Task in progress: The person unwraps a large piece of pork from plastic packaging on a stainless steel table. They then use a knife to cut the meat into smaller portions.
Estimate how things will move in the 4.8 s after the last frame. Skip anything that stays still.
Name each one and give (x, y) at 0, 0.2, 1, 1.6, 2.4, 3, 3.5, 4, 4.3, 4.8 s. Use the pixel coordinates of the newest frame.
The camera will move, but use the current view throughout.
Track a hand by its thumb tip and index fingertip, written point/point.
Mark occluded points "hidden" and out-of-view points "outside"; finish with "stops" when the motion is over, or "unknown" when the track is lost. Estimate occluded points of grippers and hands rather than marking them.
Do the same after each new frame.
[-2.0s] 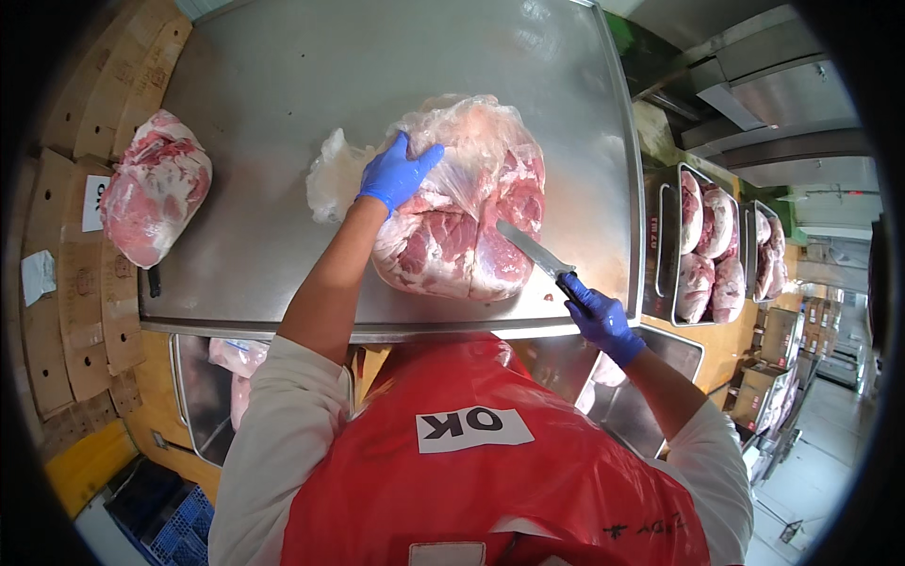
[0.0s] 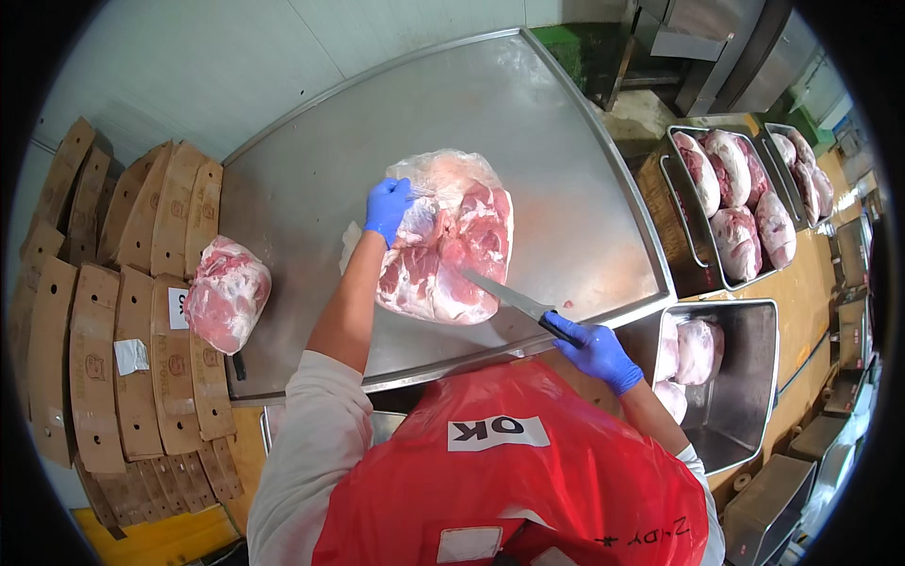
black-handled knife: (523, 304) (535, 287) (481, 183) (521, 231) (526, 217) (507, 196) (544, 250) (528, 247) (536, 264) (538, 264)
large piece of pork: (445, 243) (438, 245) (453, 249) (450, 252) (456, 261) (460, 267) (455, 262) stops
clear plastic wrap: (424, 184) (413, 187) (408, 203) (408, 200) (420, 205) (420, 218) (422, 206) (427, 193) (431, 190) (439, 186)
left hand: (414, 180)/(412, 192) (390, 179)/(382, 176) (418, 201)/(399, 197) (406, 202)/(395, 201) (418, 211)/(409, 208) (421, 223)/(413, 222) (412, 210)/(410, 215) (417, 209)/(403, 184) (457, 227)/(450, 218) (454, 208)/(448, 209)
right hand: (557, 343)/(549, 313) (571, 332)/(565, 299) (526, 172)/(508, 172) (565, 261)/(546, 235) (571, 241)/(554, 220) (550, 207)/(533, 196) (573, 285)/(561, 257) (556, 288)/(546, 257) (565, 314)/(557, 281) (570, 315)/(560, 282)

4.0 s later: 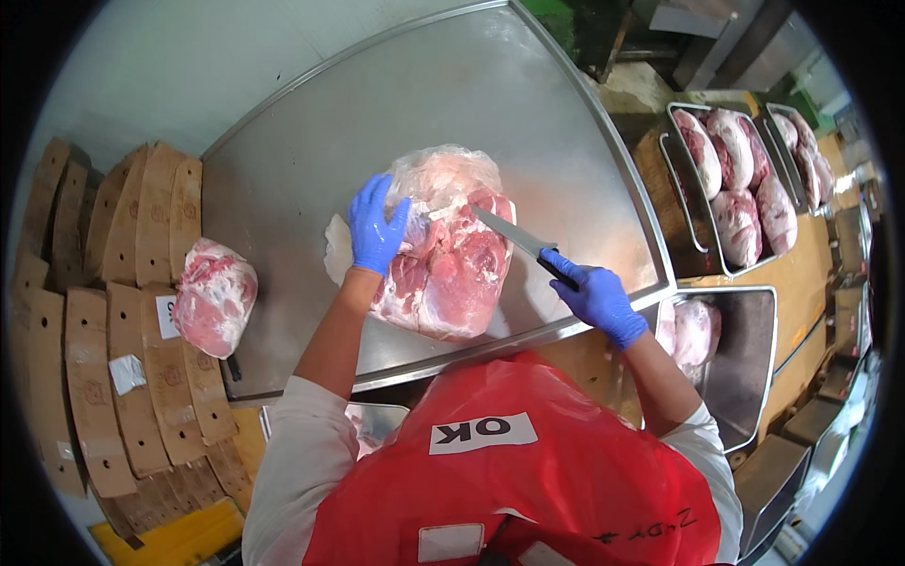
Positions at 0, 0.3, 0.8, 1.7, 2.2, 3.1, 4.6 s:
black-handled knife: (526, 242) (535, 261) (538, 261) (496, 191) (521, 235) (542, 274) (546, 255)
large piece of pork: (441, 250) (446, 250) (446, 251) (450, 245) (444, 248) (442, 248) (465, 236)
clear plastic wrap: (417, 184) (421, 179) (430, 175) (399, 190) (403, 187) (402, 182) (342, 236)
left hand: (407, 201)/(390, 175) (450, 218)/(442, 207) (446, 199)/(439, 200) (417, 195)/(396, 181) (399, 195)/(391, 185) (403, 202)/(387, 176) (380, 216)/(373, 186)
right hand: (556, 285)/(545, 252) (564, 314)/(558, 280) (571, 315)/(561, 281) (543, 187)/(527, 180) (551, 272)/(542, 243) (568, 320)/(570, 291) (583, 296)/(577, 267)

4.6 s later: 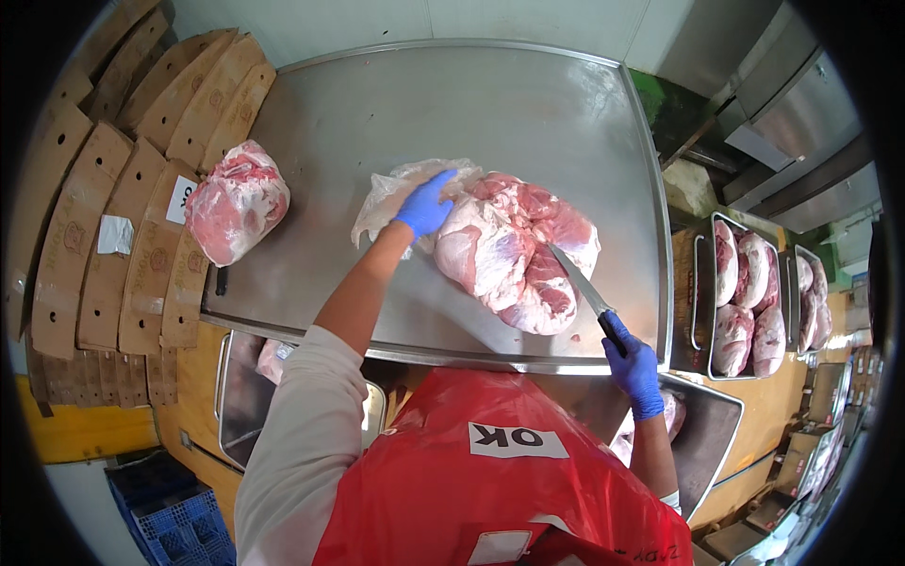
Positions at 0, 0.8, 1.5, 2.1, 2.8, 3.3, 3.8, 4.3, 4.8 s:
black-handled knife: (587, 293) (570, 309) (590, 304) (562, 282) (562, 285) (535, 307) (518, 281) (508, 274) (543, 288)
large piece of pork: (516, 250) (528, 241) (523, 233) (524, 235) (523, 241) (531, 239) (531, 241) (528, 240) (515, 238)
clear plastic wrap: (403, 201) (396, 232) stops
left hand: (447, 198)/(452, 169) (456, 231)/(464, 232) (478, 281)/(463, 288) (473, 281)/(464, 288) (478, 285)/(465, 275) (479, 273)/(481, 269) (483, 269)/(483, 269) (494, 290)/(495, 289) (478, 290)/(482, 287)
right hand: (605, 340)/(610, 312) (591, 362)/(593, 332) (611, 359)/(616, 327) (584, 337)/(587, 304) (586, 348)/(591, 309) (574, 361)/(567, 327) (562, 323)/(556, 292) (545, 291)/(546, 277) (585, 325)/(565, 291)

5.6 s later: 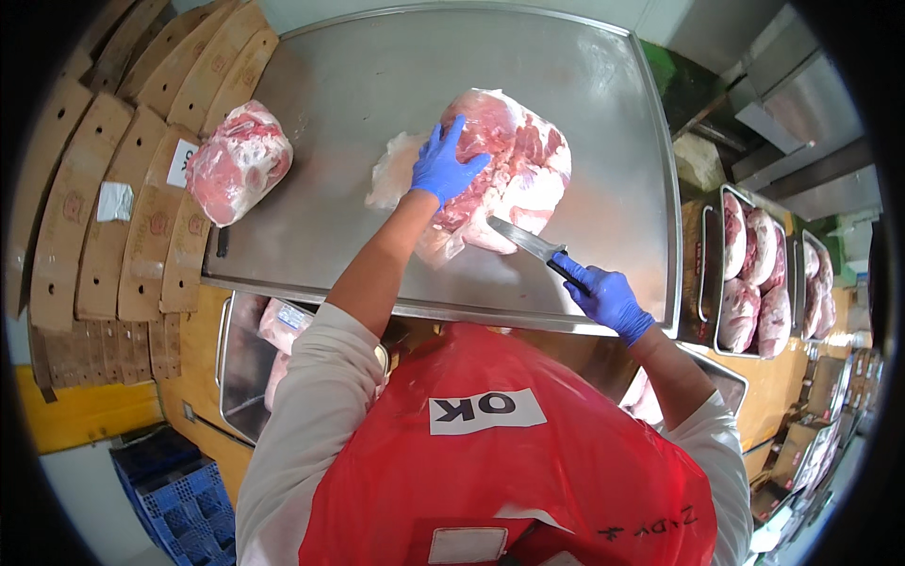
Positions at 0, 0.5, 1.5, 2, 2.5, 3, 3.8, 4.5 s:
black-handled knife: (537, 248) (518, 244) (545, 249) (529, 258) (470, 233) (537, 236) (539, 248) (533, 234)
left hand: (484, 158)/(457, 118) (467, 157)/(455, 119) (465, 234)/(457, 236) (460, 237)/(459, 244) (471, 246)/(469, 248) (444, 239)/(444, 242) (461, 248)/(450, 247) (444, 236)/(446, 234)
right hand: (570, 287)/(559, 257) (546, 278)/(538, 253) (578, 301)/(575, 267) (579, 310)/(558, 275) (504, 265)/(493, 241) (593, 265)/(562, 243) (567, 288)/(564, 258) (572, 257)/(578, 251)

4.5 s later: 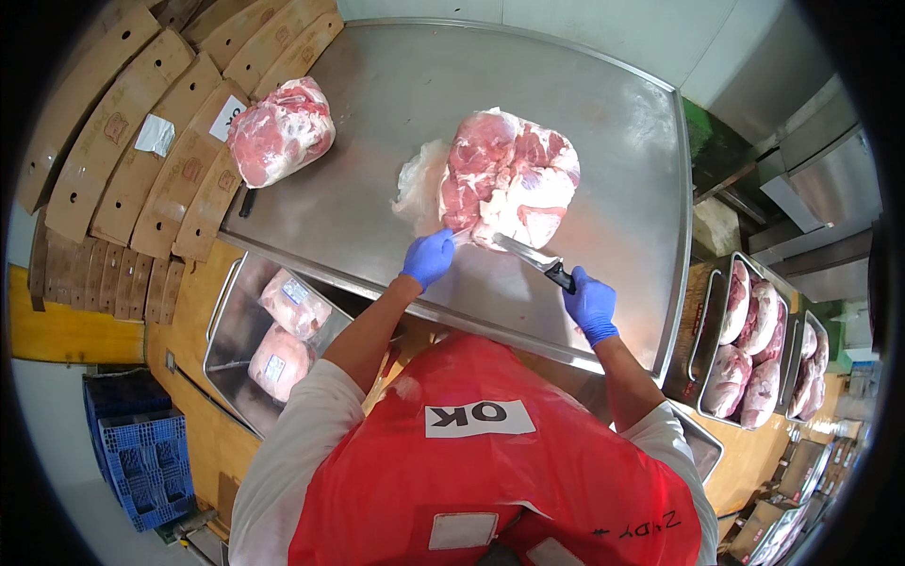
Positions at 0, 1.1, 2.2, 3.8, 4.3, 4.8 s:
black-handled knife: (534, 258) (535, 266) (534, 265) (534, 304) (555, 300) (572, 282)
left hand: (450, 241)/(453, 241) (459, 255)/(459, 254) (473, 245)/(470, 247) (515, 208)/(538, 184) (520, 185)/(526, 160) (504, 151)/(486, 112)
right hand: (568, 286)/(574, 281) (547, 298)/(554, 301) (544, 300)/(547, 301) (534, 349)/(539, 354) (560, 342)/(555, 346) (581, 309)/(578, 327)

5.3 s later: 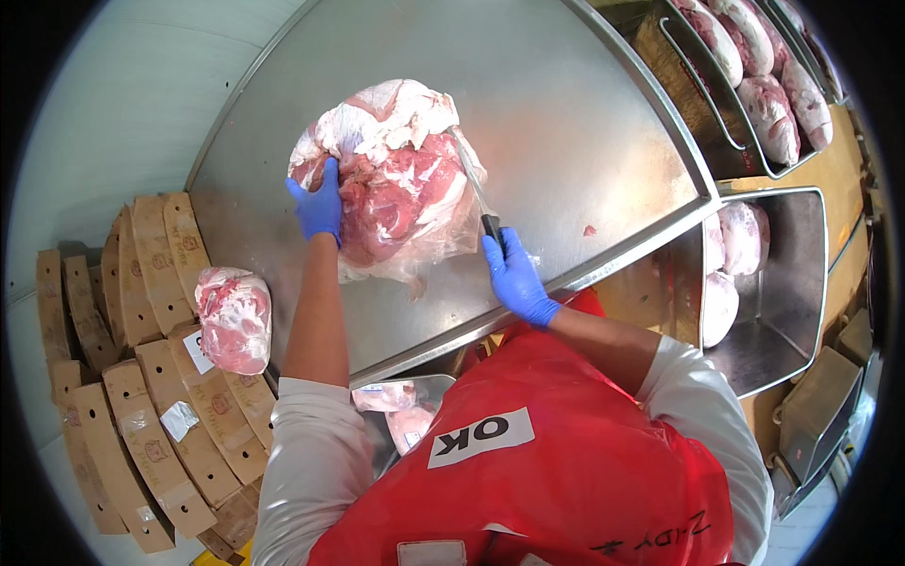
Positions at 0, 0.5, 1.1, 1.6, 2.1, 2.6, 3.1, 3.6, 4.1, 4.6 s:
black-handled knife: (478, 194) (542, 221) (529, 169) (513, 139) (496, 196) (549, 198) (539, 167) (530, 161) (496, 138) (494, 119)
large piece of pork: (385, 173) (381, 177) (384, 176) (401, 181) (405, 178) (398, 182) (394, 188) (400, 184) (412, 178) (416, 173)
left hand: (333, 162)/(287, 179) (325, 165)/(285, 177) (319, 158)/(284, 168) (325, 133)/(313, 147) (314, 146)/(308, 165) (311, 146)/(315, 162) (311, 148)/(312, 165) (315, 141)/(317, 155) (329, 141)/(321, 146) (333, 129)/(327, 144)
right hand: (485, 243)/(494, 241) (552, 253)/(546, 258) (573, 193)/(577, 195) (551, 137)/(590, 149) (497, 224)/(510, 236) (586, 245)/(599, 224) (588, 213)/(595, 178) (593, 186)/(596, 166) (552, 139)/(570, 134) (528, 96)/(553, 90)

